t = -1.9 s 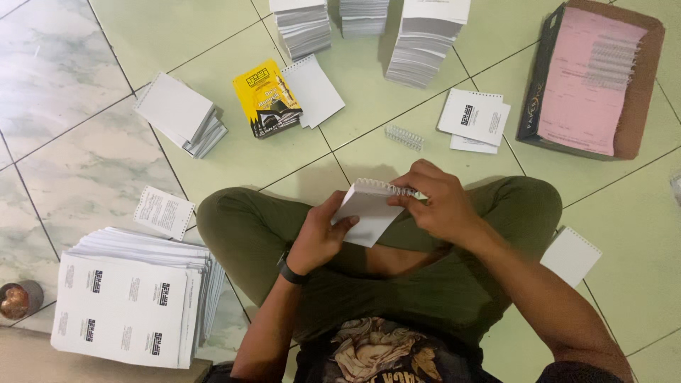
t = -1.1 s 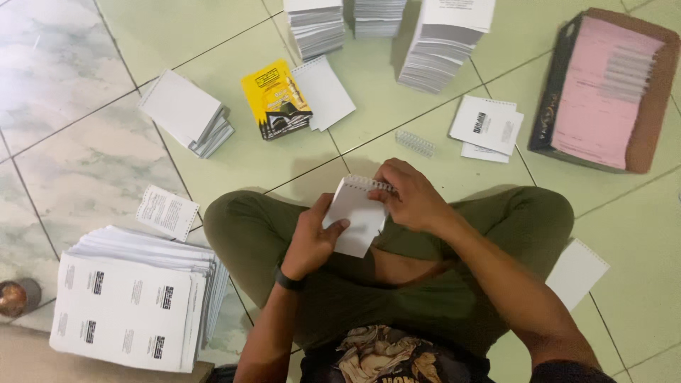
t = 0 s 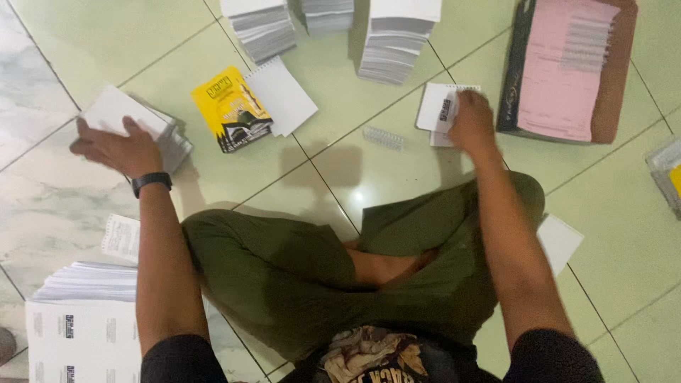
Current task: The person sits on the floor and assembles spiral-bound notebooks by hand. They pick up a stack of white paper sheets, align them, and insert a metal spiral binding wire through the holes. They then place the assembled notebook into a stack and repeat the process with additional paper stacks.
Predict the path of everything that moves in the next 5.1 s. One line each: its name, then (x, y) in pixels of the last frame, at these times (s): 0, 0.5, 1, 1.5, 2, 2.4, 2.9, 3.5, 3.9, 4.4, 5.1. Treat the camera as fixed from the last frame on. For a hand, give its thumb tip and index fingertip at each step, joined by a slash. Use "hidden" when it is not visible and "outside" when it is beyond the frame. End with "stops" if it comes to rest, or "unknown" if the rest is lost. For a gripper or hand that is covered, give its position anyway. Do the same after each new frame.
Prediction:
stack of punched white pages: (442, 109) (450, 110) (368, 142) (346, 146) (291, 121) (168, 137) (172, 138) (167, 144) (178, 139) (181, 142) (298, 156)
yellow printed cover: (231, 107) (231, 107) (231, 107) (231, 107) (231, 107) (231, 107) (215, 103) (174, 134) (179, 134) (181, 137) (317, 130)
blank white cover sheet: (283, 96) (283, 96) (283, 96) (283, 96) (283, 96) (283, 96) (283, 96) (283, 96) (279, 101) (282, 90) (298, 148)
left hand: (122, 125)/(79, 120) (315, 138)/(298, 121) (358, 148)/(351, 133) (337, 149)/(333, 142) (287, 136)/(273, 124) (170, 145)/(131, 147) (171, 141)/(137, 152) (120, 136)/(152, 111) (177, 126)/(157, 117) (178, 130)/(167, 124) (294, 148)/(268, 129)
right hand: (457, 123)/(460, 92) (462, 122)/(471, 96) (379, 153)/(379, 137) (363, 151)/(360, 137) (326, 139)/(332, 113) (253, 121)/(268, 107) (252, 104)/(258, 104) (220, 130)/(242, 131) (294, 113)/(309, 106) (305, 98)/(308, 97) (322, 163)/(334, 137)

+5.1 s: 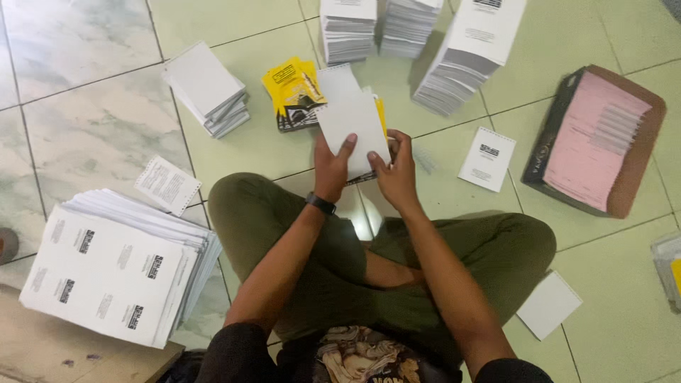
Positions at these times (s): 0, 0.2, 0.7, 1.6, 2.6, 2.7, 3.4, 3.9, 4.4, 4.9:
stack of punched white pages: (354, 138) (385, 143) (384, 152) (368, 139) (371, 165) stops
yellow printed cover: (380, 119) (416, 141) hidden hidden hidden hidden hidden hidden hidden hidden
blank white cover sheet: (352, 134) (383, 145) hidden hidden hidden hidden hidden hidden hidden hidden
white spiral binding wire bunch: (424, 160) (424, 160) (424, 160) (421, 163) (398, 168) (400, 169) (394, 164) (395, 162) stops
left hand: (351, 132)/(332, 111) (382, 149)/(373, 134) (375, 156)/(371, 143) (365, 147)/(357, 141) (400, 168)/(396, 165) (400, 165)/(400, 159) (402, 166)/(400, 161) (412, 165)/(406, 165) (405, 160)/(401, 154) (403, 161)/(398, 157)
right hand: (369, 153)/(385, 135) (399, 158)/(417, 128) (396, 166)/(397, 157) (412, 184)/(445, 155) (402, 175)/(410, 164) (411, 170)/(410, 164) (411, 170)/(414, 157) (414, 169)/(412, 160) (409, 170)/(411, 157) (414, 170)/(410, 158)

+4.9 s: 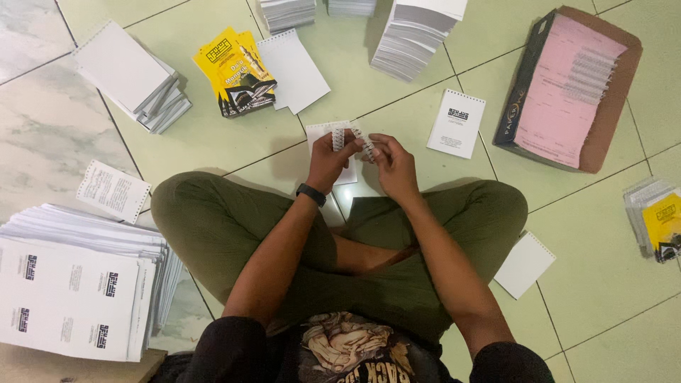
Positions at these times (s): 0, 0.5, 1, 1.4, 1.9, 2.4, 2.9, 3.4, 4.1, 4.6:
white spiral binding wire bunch: (350, 138) (354, 137) (351, 137) (356, 142) (356, 139) (356, 139) (356, 138) (362, 135) stops
left hand: (362, 141)/(357, 135) (369, 139)/(364, 138) (363, 140)/(357, 138) (361, 143)/(359, 143) (361, 144)/(359, 135) (366, 144)/(360, 134) (363, 143)/(358, 135) (379, 143)/(373, 141) (372, 136)/(371, 134) (377, 140)/(369, 133)
right hand: (374, 149)/(369, 137) (368, 150)/(377, 147) (379, 144)/(379, 143) (389, 139)/(377, 141) (378, 146)/(376, 143) (384, 143)/(375, 138) (380, 144)/(380, 134) (407, 138)/(414, 131) (378, 142)/(382, 131) (373, 151)/(374, 139)

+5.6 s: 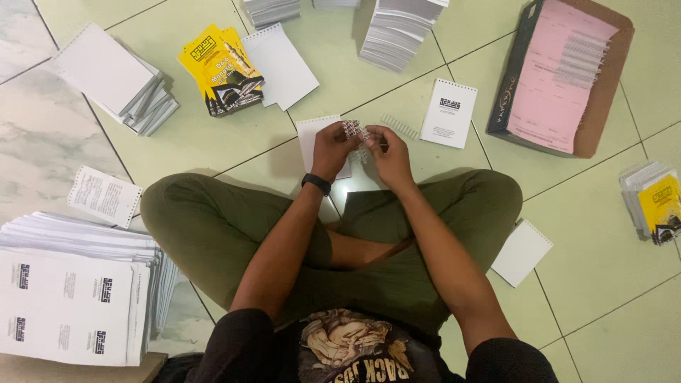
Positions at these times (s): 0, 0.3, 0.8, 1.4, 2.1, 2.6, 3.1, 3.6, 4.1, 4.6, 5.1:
stack of punched white pages: (319, 144) (319, 144) (319, 144) (319, 144) (319, 144) (319, 144) (319, 144) (324, 149) (322, 146) (323, 123) (327, 123)
white spiral binding wire bunch: (356, 134) (349, 132) (354, 134) (365, 132) (370, 132) (372, 129) (400, 157) (410, 158) (420, 159) stops
white spiral binding wire: hidden (388, 119) (396, 107) stops
left hand: (365, 135)/(359, 124) (363, 135)/(356, 124) (363, 131)/(353, 121) (365, 133)/(358, 116) (371, 137)/(361, 116) (370, 136)/(360, 114) (371, 147)/(361, 126) (312, 148)/(292, 141) (309, 153)/(300, 147) (315, 125)/(309, 115) (319, 124)/(295, 111)
right hand: (369, 140)/(368, 129) (384, 124)/(391, 117) (368, 141)/(366, 130) (381, 130)/(375, 117) (374, 135)/(379, 127) (380, 131)/(379, 120) (406, 165)/(405, 151) (411, 155)/(430, 138) (332, 150)/(341, 132) (344, 129)/(344, 113) (345, 129)/(344, 114)

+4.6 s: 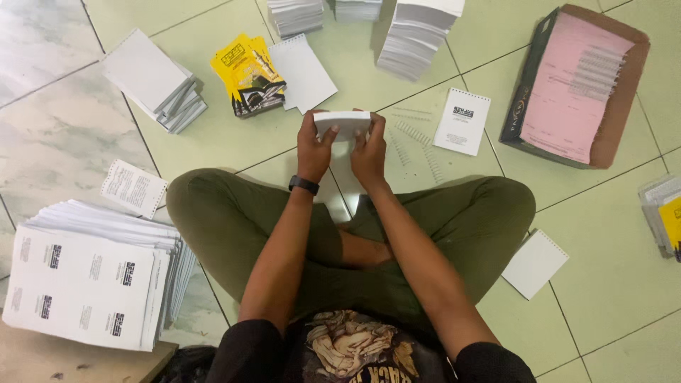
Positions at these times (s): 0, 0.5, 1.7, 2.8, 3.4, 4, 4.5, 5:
stack of punched white pages: (342, 123) (345, 125) (349, 178) (346, 185) (349, 186) (347, 190) (349, 197) (350, 196)
white spiral binding wire bunch: (433, 165) (433, 165) (419, 152) (367, 149) (368, 150) (373, 154) (376, 169) (368, 153)
left hand: (334, 126)/(329, 116) (338, 126)/(315, 114) (349, 169)/(347, 161) (358, 171)/(350, 150) (357, 174)/(357, 151) (355, 174)/(355, 146) (363, 184)/(361, 154) (360, 180)/(366, 161)
right hand: (361, 130)/(362, 114) (362, 132)/(362, 117) (408, 153)/(410, 143) (362, 156)/(363, 140) (369, 162)/(372, 156) (368, 161)/(380, 155) (358, 157)/(360, 159) (356, 154)/(364, 152)

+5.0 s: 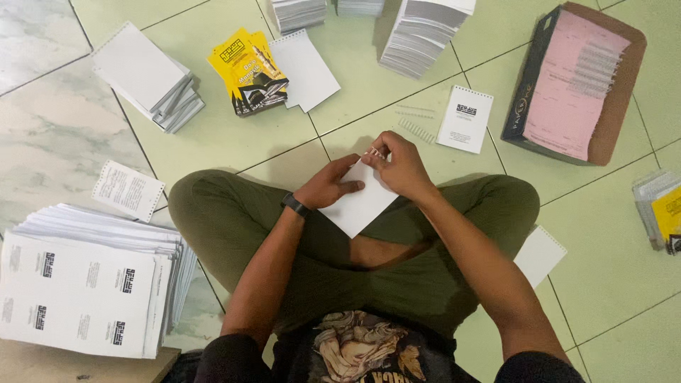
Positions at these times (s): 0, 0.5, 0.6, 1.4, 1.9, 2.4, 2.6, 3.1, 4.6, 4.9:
stack of punched white pages: (360, 198) (359, 196) (358, 196) (353, 191) stops
left hand: (367, 181)/(372, 161) (363, 180)/(369, 163) (364, 179)/(370, 164) (357, 178)/(360, 160) (355, 172)/(358, 154) stops
right hand: (364, 155)/(371, 153) (370, 160)/(378, 161) (366, 159)/(377, 159) (378, 167)/(386, 169) (379, 162)/(387, 157) (379, 163)/(382, 157) (372, 162)/(377, 155) (362, 158)/(368, 151) (366, 159)/(378, 158) (375, 160)/(384, 161)

